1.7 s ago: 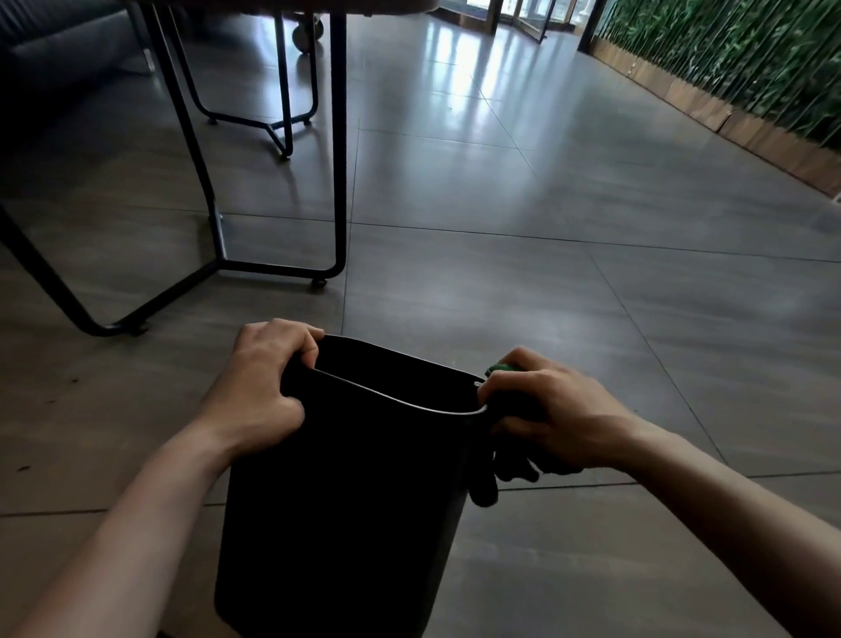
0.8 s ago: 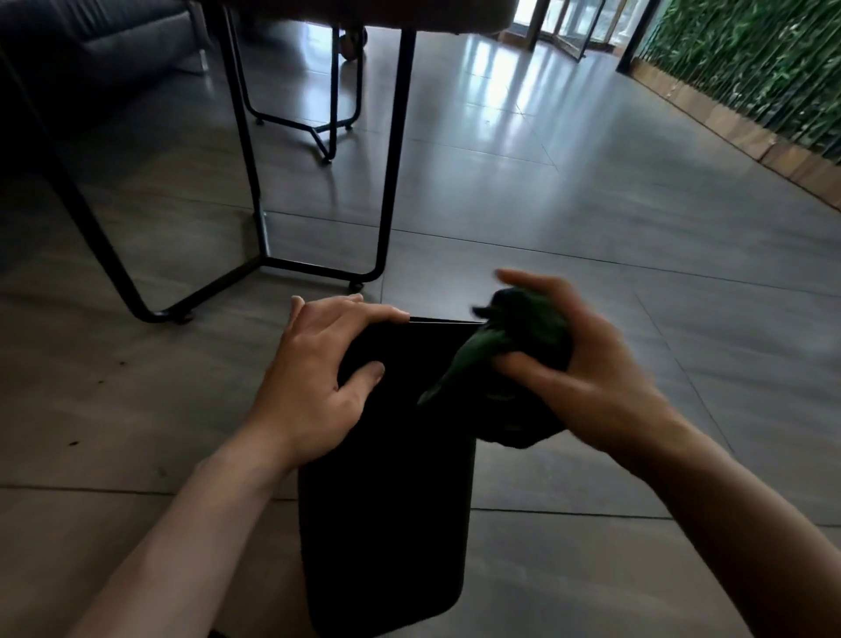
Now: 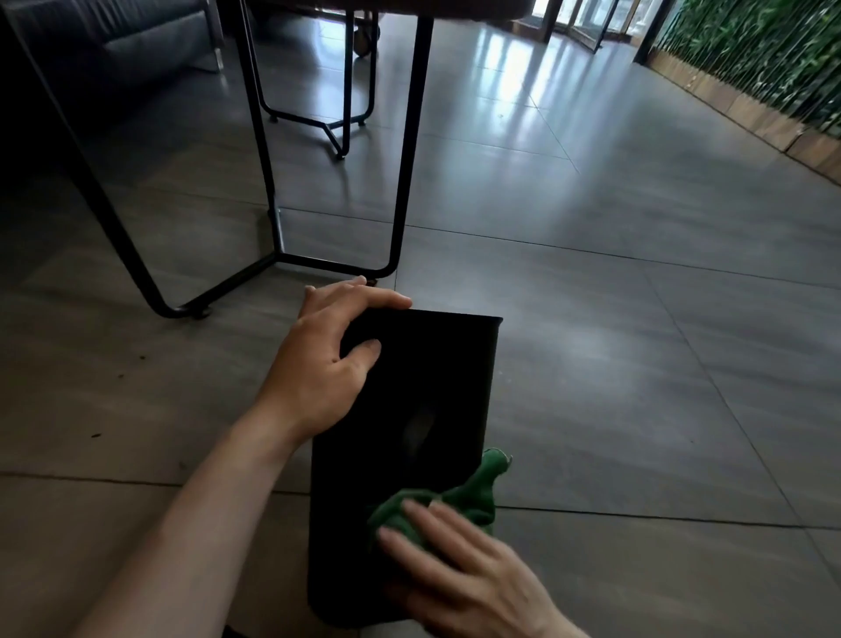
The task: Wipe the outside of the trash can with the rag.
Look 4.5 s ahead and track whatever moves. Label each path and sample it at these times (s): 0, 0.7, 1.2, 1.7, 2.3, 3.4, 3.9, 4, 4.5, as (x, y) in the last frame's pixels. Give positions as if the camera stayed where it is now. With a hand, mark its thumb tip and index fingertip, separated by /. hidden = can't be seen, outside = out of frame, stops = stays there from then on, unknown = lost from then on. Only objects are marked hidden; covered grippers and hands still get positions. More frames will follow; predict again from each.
green rag: (444, 510) (439, 418) (442, 518) (436, 518) (428, 510) (449, 384) (448, 496) (450, 438) (462, 508)
left hand: (372, 344)/(405, 302) (382, 344)/(420, 300) (372, 346)/(407, 299) (368, 347)/(398, 299) (385, 345)/(422, 301) (394, 334)/(435, 302) (378, 330)/(412, 298) (374, 330)/(412, 297) (367, 325)/(400, 292)
right hand: (407, 577)/(379, 554) (457, 465)/(432, 423) (430, 554)/(392, 520) (411, 576)/(367, 555) (400, 545)/(359, 526) (446, 422)/(435, 375) (435, 541)/(401, 516) (456, 477)/(434, 440) (467, 527)/(442, 506)

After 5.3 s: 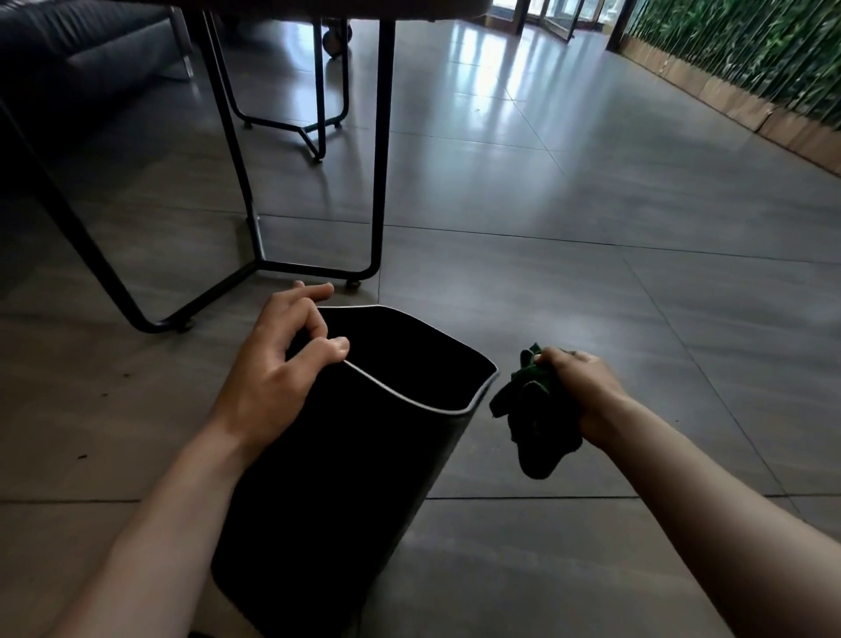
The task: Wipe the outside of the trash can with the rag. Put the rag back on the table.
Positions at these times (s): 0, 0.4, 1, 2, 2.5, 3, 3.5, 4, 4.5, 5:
black trash can: (348, 467) (341, 456) (379, 422) (417, 423) stops
green rag: (536, 414) (510, 455) (542, 452) (640, 390) (609, 240) (623, 227) (558, 202) hidden hidden hidden
left hand: (341, 343)/(321, 354) (261, 332)/(260, 291) (292, 312)/(296, 337) (401, 331)/(355, 287) (629, 229)/(624, 236) (616, 266)/(652, 208) (514, 229)/(535, 211) unknown
right hand: (535, 357)/(536, 363) (470, 387)/(460, 397) (506, 379)/(494, 369) (597, 298)/(599, 317) (638, 230)/(629, 175) (639, 271)/(625, 217) (577, 242)/(545, 200) unknown

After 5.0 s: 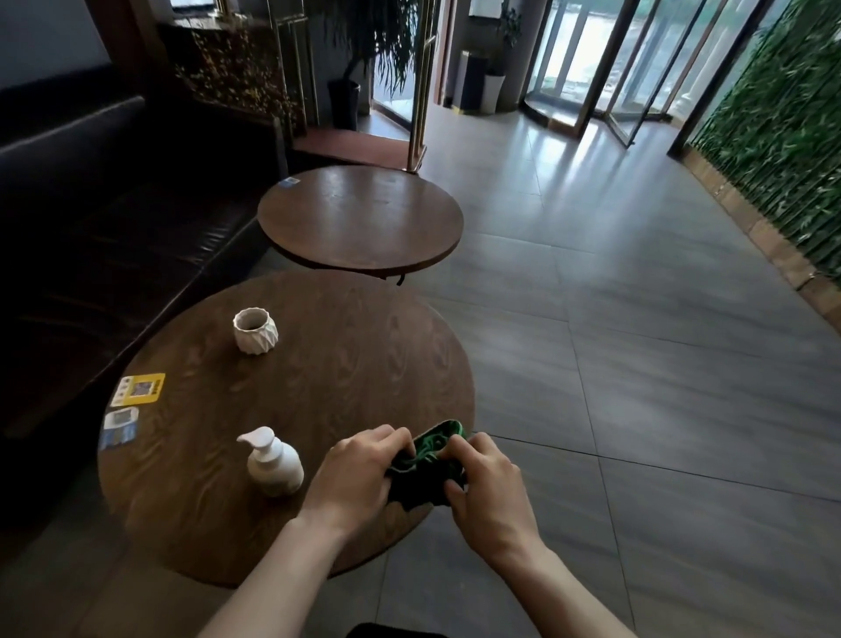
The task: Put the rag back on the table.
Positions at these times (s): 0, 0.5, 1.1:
green rag: (424, 467) (415, 405) (412, 410)
left hand: (393, 475)/(409, 456) (390, 415)/(397, 396) (398, 435)/(388, 400)
right hand: (446, 484)/(439, 460) (428, 409)/(429, 397) (425, 435)/(415, 405)

